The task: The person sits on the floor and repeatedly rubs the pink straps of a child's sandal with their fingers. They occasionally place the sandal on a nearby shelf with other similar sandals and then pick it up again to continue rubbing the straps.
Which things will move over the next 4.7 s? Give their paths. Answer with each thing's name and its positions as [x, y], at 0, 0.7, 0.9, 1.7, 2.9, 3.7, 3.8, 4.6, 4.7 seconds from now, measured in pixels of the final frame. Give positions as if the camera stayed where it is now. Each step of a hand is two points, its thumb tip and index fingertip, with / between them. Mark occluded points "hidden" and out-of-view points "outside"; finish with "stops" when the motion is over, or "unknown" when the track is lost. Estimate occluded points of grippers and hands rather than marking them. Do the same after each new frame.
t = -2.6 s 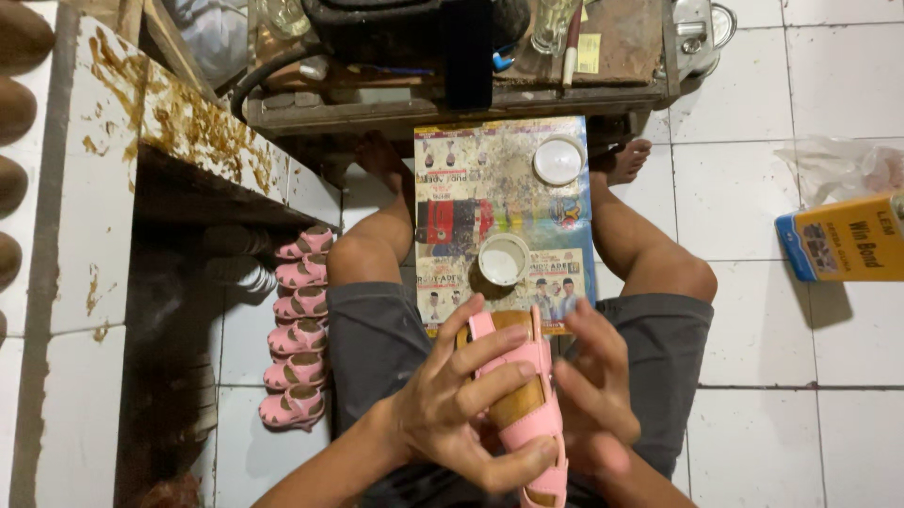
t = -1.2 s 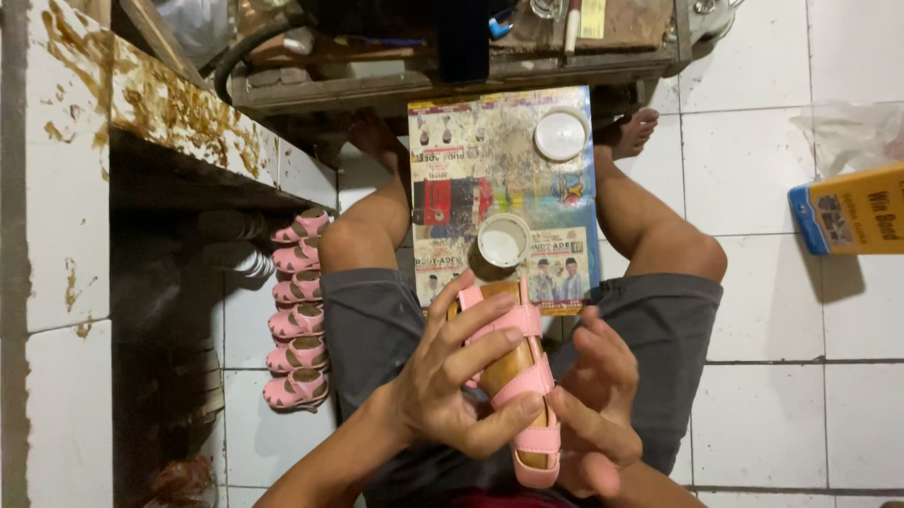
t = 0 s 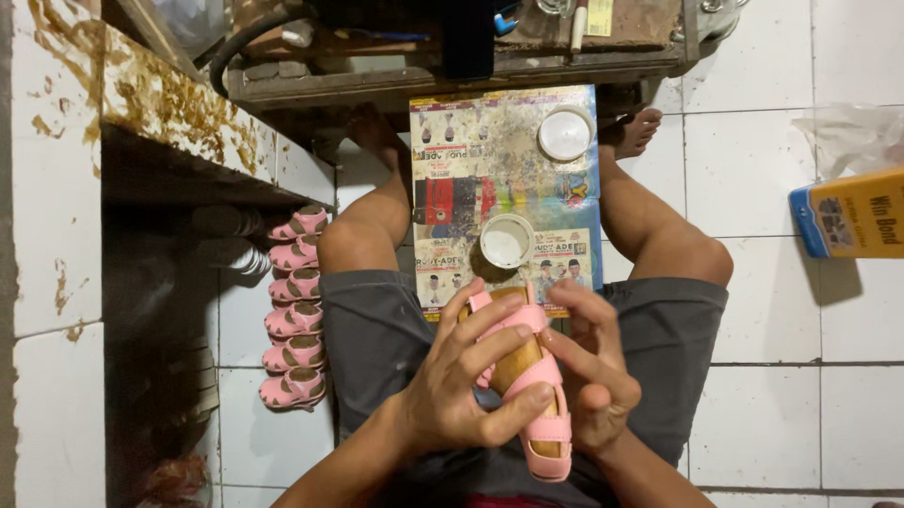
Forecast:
pink child's sandal on a wooden last: [525, 378] [505, 345] [506, 338] [438, 301] [523, 350] [535, 383] [534, 383] [531, 369] [532, 366]
left hand: [544, 394]/[534, 361] [522, 367]/[519, 344] [527, 367]/[520, 326] [469, 325]/[422, 263] [521, 388]/[510, 293] [556, 434]/[554, 333] [552, 431]/[552, 332] [533, 338]/[550, 322] [532, 333]/[547, 320]
right hand: [595, 401]/[545, 336] [612, 453]/[546, 368] [598, 429]/[541, 357] [504, 279]/[512, 243] [582, 390]/[540, 325] [611, 421]/[561, 336] [618, 431]/[572, 351] [637, 455]/[568, 371] [631, 446]/[558, 363]

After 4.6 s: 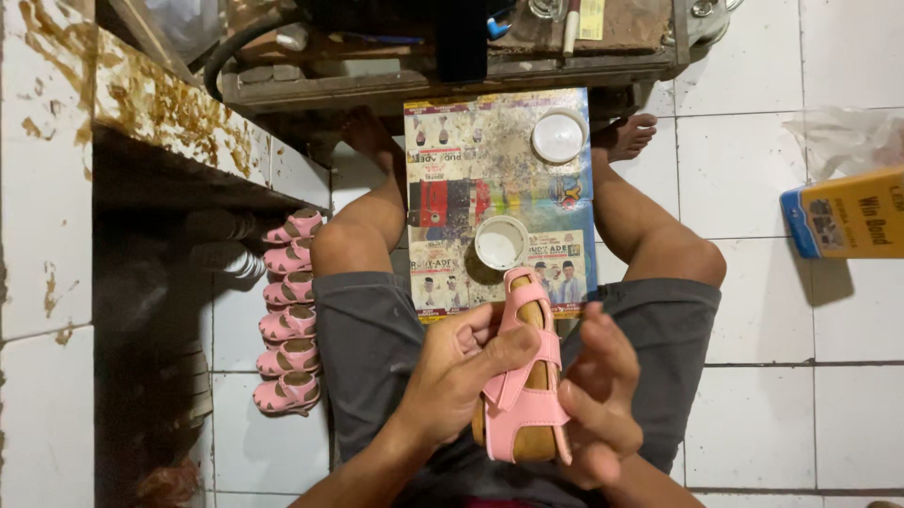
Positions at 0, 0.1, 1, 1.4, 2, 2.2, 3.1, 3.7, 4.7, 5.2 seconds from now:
pink child's sandal on a wooden last: [524, 370] [525, 367] [517, 354] [523, 368] [533, 384] [525, 377] [546, 416] [552, 416] [565, 407] [573, 403]
left hand: [526, 338]/[543, 323] [525, 334]/[541, 320] [508, 301]/[532, 329] [513, 312]/[550, 324] [521, 344]/[549, 335] [531, 359]/[538, 324] [559, 425]/[562, 350] [576, 452]/[569, 345] [585, 469]/[571, 337] [574, 451]/[572, 337]
right hand: [630, 455]/[561, 371] [624, 446]/[551, 363] [596, 449]/[541, 373] [594, 490]/[545, 408] [623, 481]/[551, 390] [627, 507]/[560, 399] [642, 470]/[579, 375] [670, 494]/[587, 398] [672, 477]/[598, 383] [684, 481]/[601, 390]

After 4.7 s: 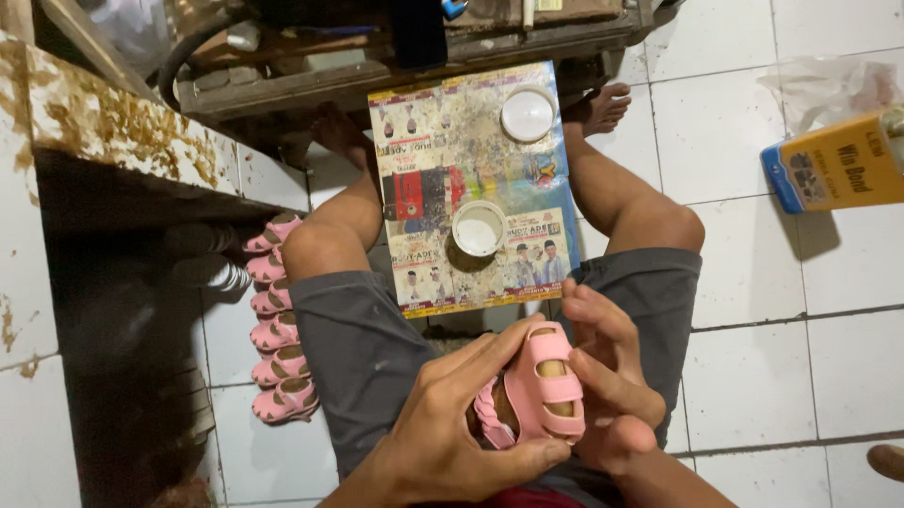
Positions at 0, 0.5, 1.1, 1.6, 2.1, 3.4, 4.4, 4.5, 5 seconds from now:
pink child's sandal on a wooden last: [537, 388] [543, 383] [537, 378] [407, 312] [427, 312] [431, 315] [479, 356] [487, 362] [498, 378]
left hand: [561, 448]/[537, 317] [551, 430]/[537, 317] [538, 396]/[528, 339] [347, 311]/[396, 263] [358, 267]/[435, 256] [366, 280]/[429, 274] [489, 420]/[445, 295] [496, 430]/[458, 303] [492, 419]/[475, 340]
right hand: [648, 446]/[570, 361] [660, 449]/[574, 367] [656, 455]/[566, 369] [489, 268]/[487, 246] [531, 243]/[510, 248] [456, 401]/[453, 369] [575, 400]/[500, 329] [568, 409]/[501, 339] [605, 423]/[525, 368]

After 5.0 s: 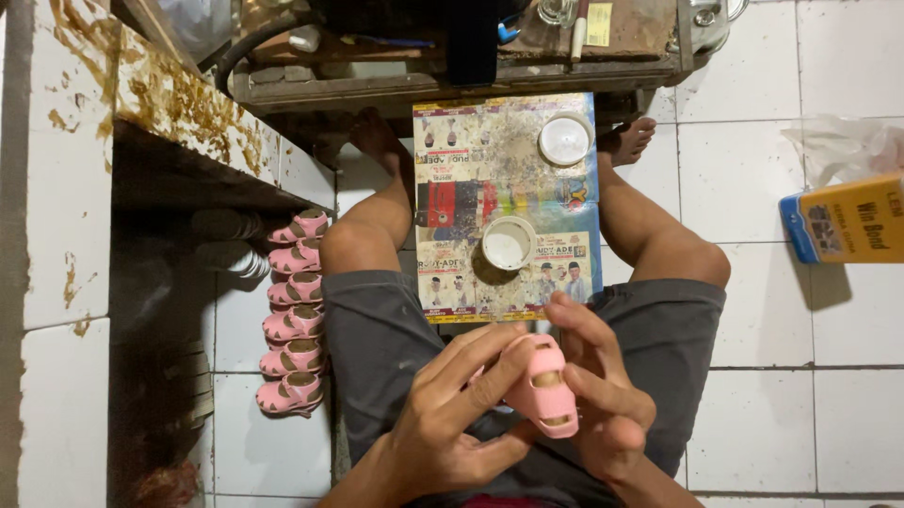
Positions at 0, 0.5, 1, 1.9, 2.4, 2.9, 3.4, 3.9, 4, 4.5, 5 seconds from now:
pink child's sandal on a wooden last: [540, 385] [538, 402] [410, 325] outside outside outside outside outside outside hidden hidden
left hand: [533, 424]/[532, 343] [520, 434]/[530, 408] [267, 448]/[312, 313] [107, 382]/[111, 413] [125, 382]/[122, 410] [140, 387]/[130, 413] [157, 373]/[143, 395] [224, 271]/[228, 271] [315, 190]/[325, 212] outside [489, 60]/[414, 18]
right hand: [648, 438]/[573, 376] [688, 402]/[548, 367] [447, 384]/[495, 246] outside outside outside outside [467, 63]/outside [544, 122]/[565, 65] [604, 196]/[639, 152] [607, 195]/[624, 157]

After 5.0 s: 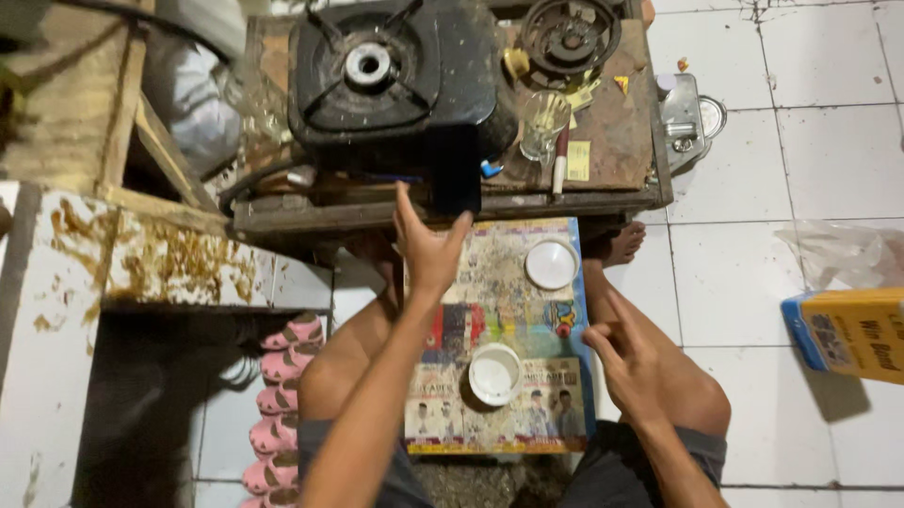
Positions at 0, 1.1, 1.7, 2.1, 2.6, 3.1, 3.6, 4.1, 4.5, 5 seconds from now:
left hand: [470, 214]/[399, 177] [344, 346]/[340, 327] [193, 397]/[204, 321] [262, 339]/[259, 295] [346, 307]/[350, 290] [339, 306]/[345, 288] [317, 362]/[327, 383] [331, 351]/[337, 359] stops
right hand: [593, 335]/[609, 295] [458, 259]/[448, 218] [338, 486]/[359, 371] [378, 414]/[391, 349] [422, 227]/[432, 170] [461, 231]/[467, 191] [480, 213]/[502, 167] [463, 154]/[498, 100] [458, 128]/[489, 73] [511, 189]/[535, 150]

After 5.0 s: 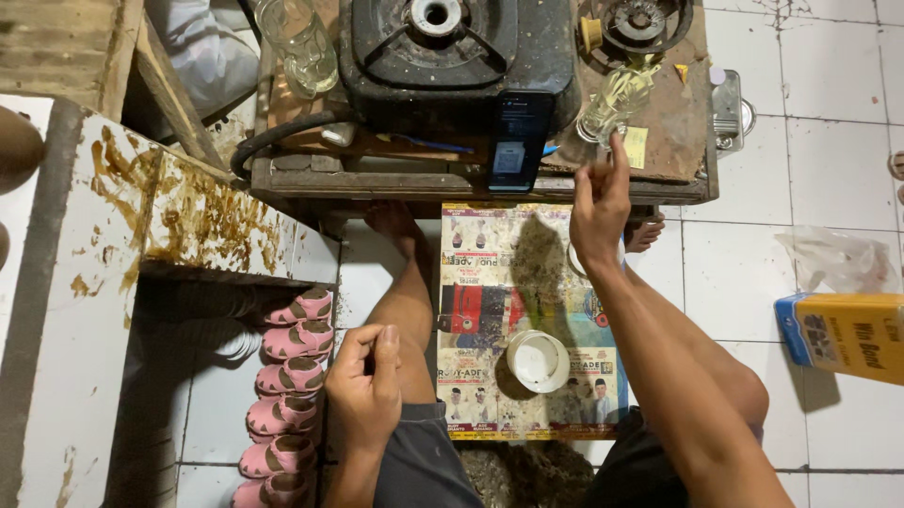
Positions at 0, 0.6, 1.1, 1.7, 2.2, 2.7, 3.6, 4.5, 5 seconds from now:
left hand: [390, 333]/[393, 335] [396, 334]/[397, 335] [383, 328]/[376, 327] [300, 381]/[314, 377] [343, 436]/[348, 435] [326, 357]/[328, 346] [461, 348]/[448, 332] [456, 344]/[443, 329] [455, 342]/[442, 327]
right hand: [581, 170]/[619, 129] [558, 209]/[582, 173] [555, 249]/[576, 211] [559, 338]/[593, 290] [509, 196]/[562, 139] [513, 183]/[568, 123] [538, 146]/[575, 95] [533, 166]/[599, 109] [511, 179]/[574, 121]

